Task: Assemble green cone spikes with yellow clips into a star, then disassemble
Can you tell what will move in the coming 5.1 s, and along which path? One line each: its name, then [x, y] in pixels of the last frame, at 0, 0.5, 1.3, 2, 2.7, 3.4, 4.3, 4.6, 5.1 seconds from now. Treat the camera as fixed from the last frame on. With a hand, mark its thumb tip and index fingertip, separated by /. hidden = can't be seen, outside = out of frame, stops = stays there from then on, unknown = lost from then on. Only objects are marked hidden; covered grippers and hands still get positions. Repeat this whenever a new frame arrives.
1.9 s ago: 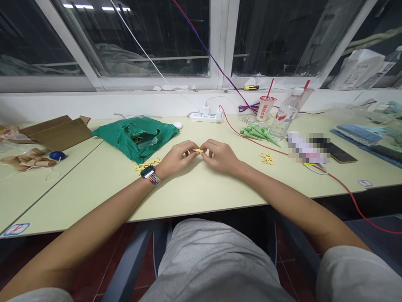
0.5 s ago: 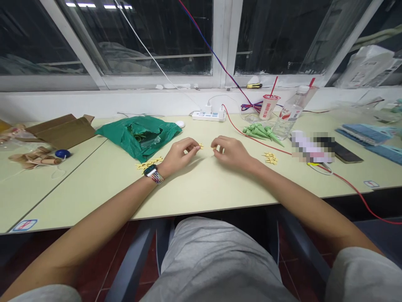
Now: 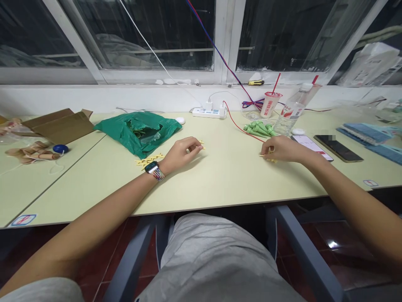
small yellow clip: [201, 148] [201, 148] [161, 155] hidden hidden hidden hidden hidden hidden
left hand: [202, 148]/[201, 150] [203, 148]/[200, 152] [164, 154]/[161, 156] [193, 144]/[190, 141] [199, 146]/[200, 151] [197, 142]/[190, 151] [197, 133]/[192, 150] [201, 141]/[196, 142] [199, 141]/[196, 144]
right hand: [266, 156]/[264, 157] [272, 150]/[268, 152] [225, 147]/[221, 146] [192, 138]/[196, 137] [197, 150]/[201, 146] [196, 147]/[198, 145] [199, 142]/[197, 145] stops

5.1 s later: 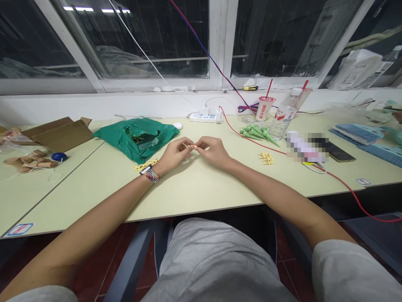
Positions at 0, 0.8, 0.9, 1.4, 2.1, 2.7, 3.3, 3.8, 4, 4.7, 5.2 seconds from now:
small yellow clip: [191, 146] [193, 147] [191, 149] [193, 146] [191, 147] [182, 138] [162, 159] hidden hidden hidden hidden
small yellow clip: [195, 147] [197, 147] [195, 148] [197, 147] [195, 147] [211, 142] [272, 152] hidden hidden hidden hidden
bunch of yellow clips: [146, 165] [146, 165] [146, 165] [146, 165] [146, 165] [146, 165] [146, 165] [156, 163] [159, 164] [162, 167] [160, 170]
left hand: [196, 146]/[193, 149] [195, 145]/[191, 151] [193, 143]/[187, 153] [195, 146]/[193, 150] [197, 148]/[192, 150] [182, 136]/[180, 143] [164, 158]/[163, 160] [171, 162]/[176, 154] [176, 162]/[179, 160] [171, 168]/[176, 156] [168, 171]/[175, 160]
right hand: [195, 148]/[196, 150] [196, 149]/[197, 150] [195, 149]/[196, 151] [194, 148]/[197, 150] [193, 147]/[197, 150] [212, 144]/[213, 144] [271, 153]/[272, 154] [263, 153]/[259, 150] [256, 160]/[250, 154] [256, 160]/[248, 154] [260, 160]/[252, 155]

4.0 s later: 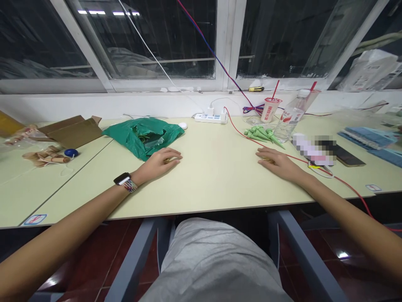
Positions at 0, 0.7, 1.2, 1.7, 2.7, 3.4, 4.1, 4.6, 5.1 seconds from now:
green cone spike: hidden hidden hidden hidden hidden [198, 137] [175, 128] [177, 130] [184, 138]
left hand: [180, 161]/[183, 159] [175, 167]/[180, 155] [172, 169]/[179, 159] [172, 169]/[179, 161] [189, 132]/[192, 135] [195, 137]/[194, 132] [170, 121]/[167, 117] [172, 124]/[171, 120] [182, 131]/[183, 124]
right hand: [260, 161]/[254, 155] [260, 161]/[252, 155] [264, 161]/[256, 156] [267, 160]/[260, 156] [280, 142]/[276, 141] [213, 144]/[207, 141] [176, 160]/[176, 161] [184, 162]/[184, 166] [204, 148]/[205, 147]

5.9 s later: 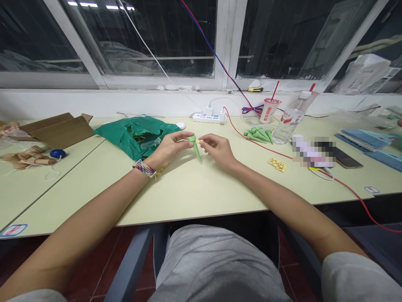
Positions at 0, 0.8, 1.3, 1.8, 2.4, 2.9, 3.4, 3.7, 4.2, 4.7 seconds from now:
left hand: [194, 144]/[194, 135] [197, 144]/[196, 136] [196, 144]/[193, 137] [196, 144]/[189, 137] [198, 147]/[190, 139] [197, 147]/[190, 139] [196, 146]/[189, 139] [200, 144]/[195, 136] [202, 148]/[198, 138] [204, 149]/[201, 142]
right hand: [200, 143]/[198, 142] [200, 139]/[204, 140] [200, 141]/[203, 140] [198, 141]/[202, 142] [197, 144]/[201, 145] [197, 144]/[201, 146] [198, 145]/[201, 145] [197, 144]/[201, 145] [257, 149]/[253, 150] [276, 159]/[273, 160]

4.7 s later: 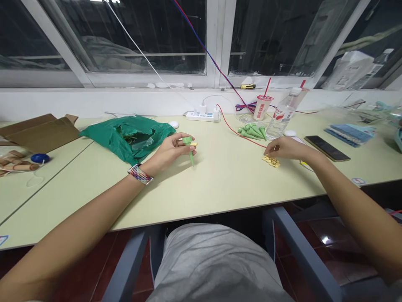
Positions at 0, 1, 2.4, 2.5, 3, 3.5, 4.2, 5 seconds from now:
small yellow peg: hidden [197, 142] [200, 146] [199, 146] [201, 148] stops
left hand: [198, 148]/[194, 141] [197, 148]/[195, 143] [201, 149]/[193, 143] [201, 149]/[193, 143] [202, 153]/[196, 144] [201, 154]/[199, 149] [202, 157]/[198, 152] [202, 156]/[201, 151]
right hand: [270, 156]/[266, 157] [204, 142]/[200, 144] [199, 143]/[202, 152] [197, 147]/[202, 150] [201, 146]/[204, 155] [199, 152]/[206, 158] [199, 151]/[202, 157] [202, 153]/[205, 156]

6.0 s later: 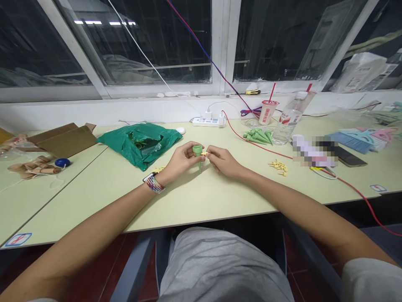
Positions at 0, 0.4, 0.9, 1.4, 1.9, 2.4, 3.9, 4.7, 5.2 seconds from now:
green cone spike: [199, 154] [198, 154] [198, 151] [210, 152] [214, 143] [213, 142] [210, 140] stops
small yellow clip: [203, 153] [204, 153] [204, 152] [214, 149] [217, 143] [216, 141] stops
small yellow peg: [207, 154] [206, 153] [205, 153] [215, 149] [219, 143] [218, 141] stops
left hand: [208, 159]/[204, 150] [207, 158]/[203, 150] [206, 156]/[202, 149] [193, 145]/[191, 141] [183, 140]/[181, 137] [181, 141]/[180, 137] [183, 141]/[182, 139] stops
right hand: [206, 154]/[210, 160] [206, 154]/[210, 160] [204, 155]/[207, 155] [215, 148]/[216, 150] [220, 143]/[220, 144] [221, 139]/[218, 139] [217, 141]/[212, 140] [218, 140]/[213, 140] [236, 135]/[232, 132]

